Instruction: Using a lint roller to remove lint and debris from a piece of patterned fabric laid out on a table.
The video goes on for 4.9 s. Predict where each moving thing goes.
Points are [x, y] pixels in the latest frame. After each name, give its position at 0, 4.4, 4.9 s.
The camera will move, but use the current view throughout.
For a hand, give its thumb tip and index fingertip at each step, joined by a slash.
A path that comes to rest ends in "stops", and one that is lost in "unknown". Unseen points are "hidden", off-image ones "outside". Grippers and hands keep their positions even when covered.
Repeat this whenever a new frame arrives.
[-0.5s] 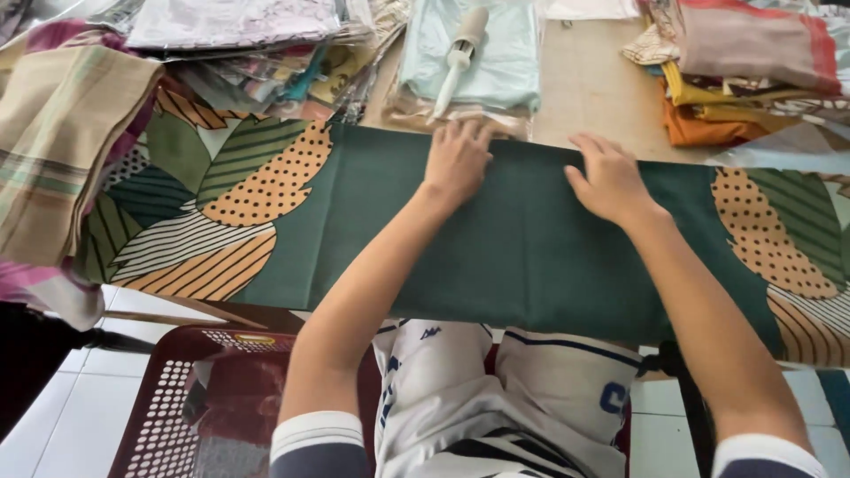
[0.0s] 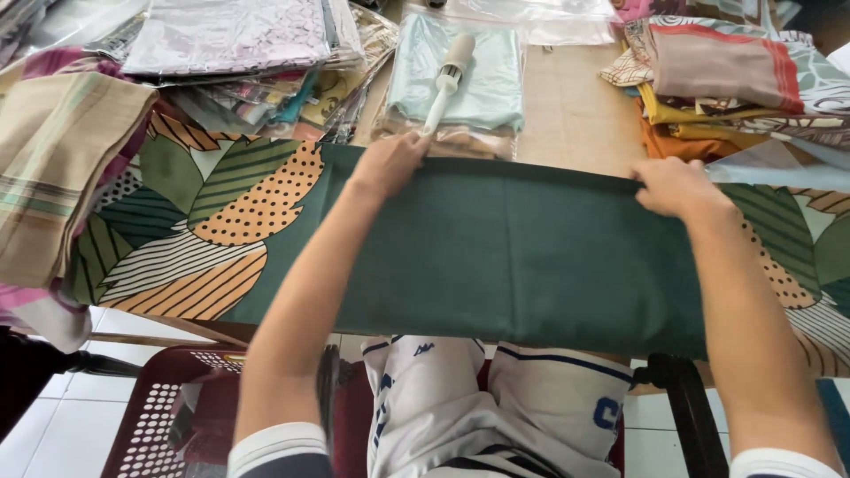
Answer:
left hand: [406, 155]/[433, 135] [303, 149]/[324, 135] unknown

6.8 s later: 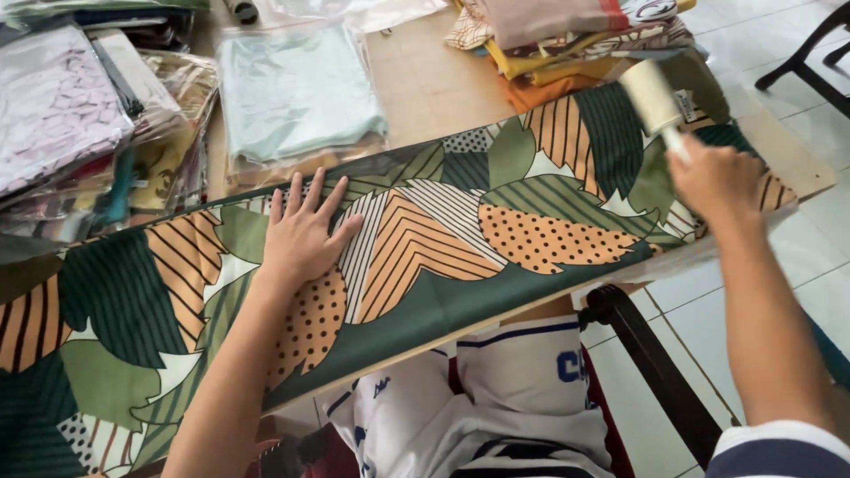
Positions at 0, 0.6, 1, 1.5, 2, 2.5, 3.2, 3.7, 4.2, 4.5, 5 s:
white lint roller: [663, 121] [498, 283] [731, 170] [595, 279] [776, 195] [718, 241] [758, 187] [746, 145] [690, 117] [702, 105] [464, 205]
right hand: [670, 159]/[681, 149] [536, 312]/[521, 285] [731, 204]/[743, 197] [635, 322]/[626, 295] [779, 242]/[793, 224] [740, 291]/[750, 272] [766, 225]/[772, 217] [738, 180]/[746, 177] [695, 158]/[705, 138] [694, 141]/[705, 146] [481, 240]/[488, 222]

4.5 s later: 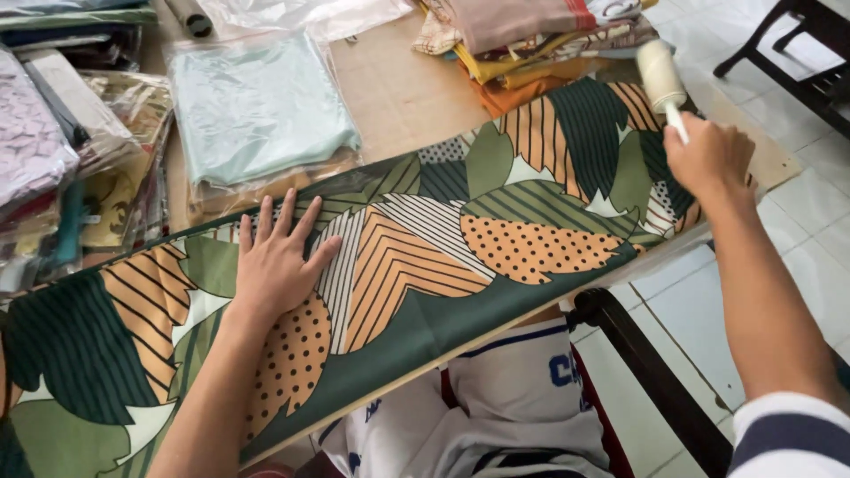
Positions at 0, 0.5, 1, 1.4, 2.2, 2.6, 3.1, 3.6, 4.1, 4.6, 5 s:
white lint roller: [668, 100] [441, 214] [470, 230] [594, 177] [556, 276] [657, 227] [633, 235] [636, 192] [599, 174] [492, 199] [367, 245]
left hand: [338, 239]/[318, 196] [340, 236]/[318, 199] [340, 236]/[317, 199] [339, 237]/[317, 195] [337, 239]/[316, 196] [338, 239]/[319, 196] [340, 241]/[320, 197] [339, 242]/[318, 198] [337, 242]/[318, 198] [334, 236]/[313, 213] [390, 237]/[378, 282]
right hand: [662, 135]/[673, 138] [461, 248]/[467, 229] [494, 264]/[512, 248] [590, 221]/[600, 217] [593, 322]/[595, 291] [674, 272]/[682, 247] [670, 276]/[672, 244] [664, 225]/[672, 197] [627, 205]/[630, 188] [518, 228]/[516, 225] [390, 263]/[381, 256]

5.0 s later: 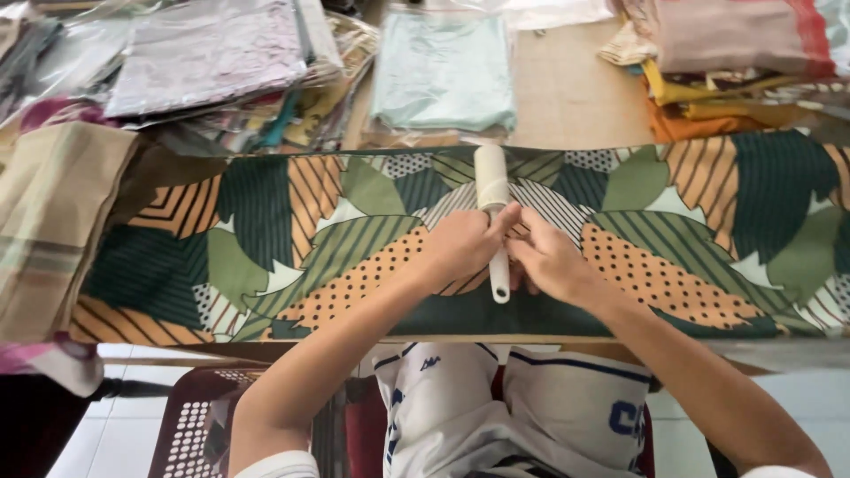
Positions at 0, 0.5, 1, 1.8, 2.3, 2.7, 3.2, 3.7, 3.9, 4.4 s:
white lint roller: [495, 212] [448, 201] [139, 209] [196, 238] [363, 276] [94, 275] [203, 295] [283, 324] [160, 322] [348, 330]
left hand: [521, 211]/[489, 250] [436, 226]/[434, 225] [162, 225]/[144, 240] [205, 269]/[186, 276] [353, 295]/[339, 305] [125, 287]/[99, 308] [199, 317]/[189, 331] [268, 351]/[261, 357] [161, 349]/[154, 360] [305, 361]/[329, 348]
right hand: [511, 235]/[503, 228] [568, 172]/[565, 156] [565, 174]/[567, 158] [569, 177]/[569, 158] [570, 178]/[570, 159] [565, 178]/[566, 159] stops

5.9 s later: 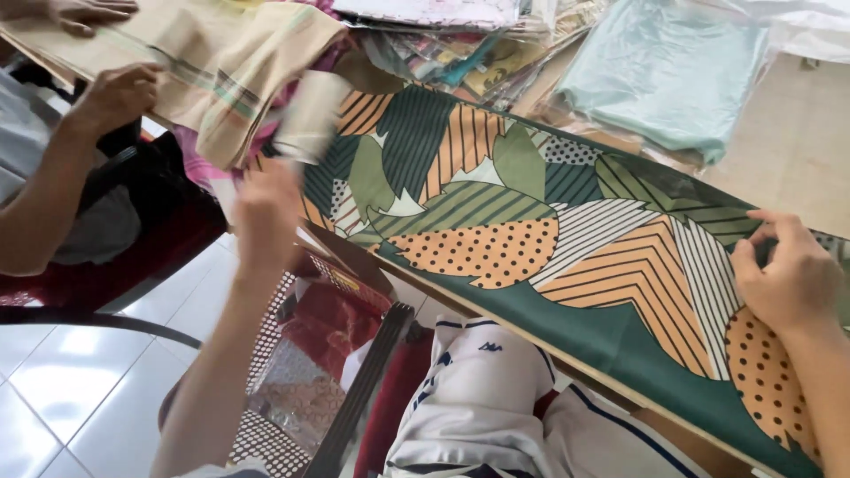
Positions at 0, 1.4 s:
white lint roller: [295, 149] [551, 191]
left hand: [285, 188]/[296, 183] [515, 214]/[540, 194]

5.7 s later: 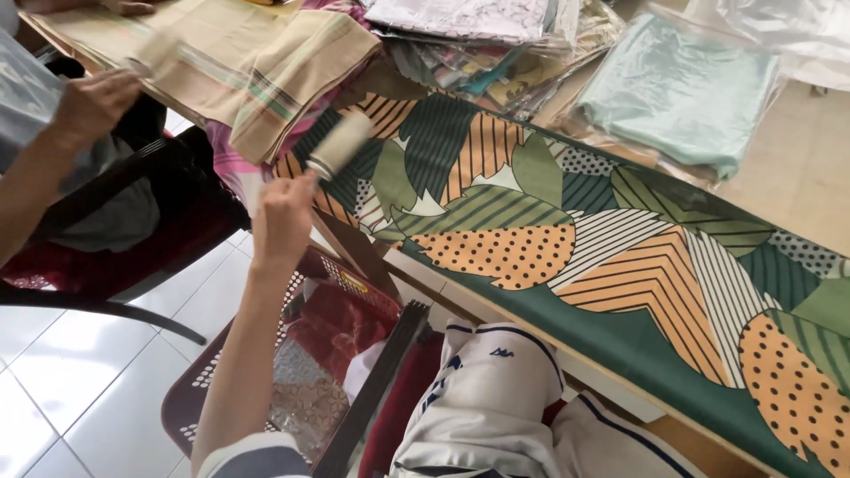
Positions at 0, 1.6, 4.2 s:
white lint roller: [323, 163] [290, 138] [371, 104]
left hand: [305, 191]/[310, 174] [279, 166]/[283, 153] [360, 130]/[362, 113]

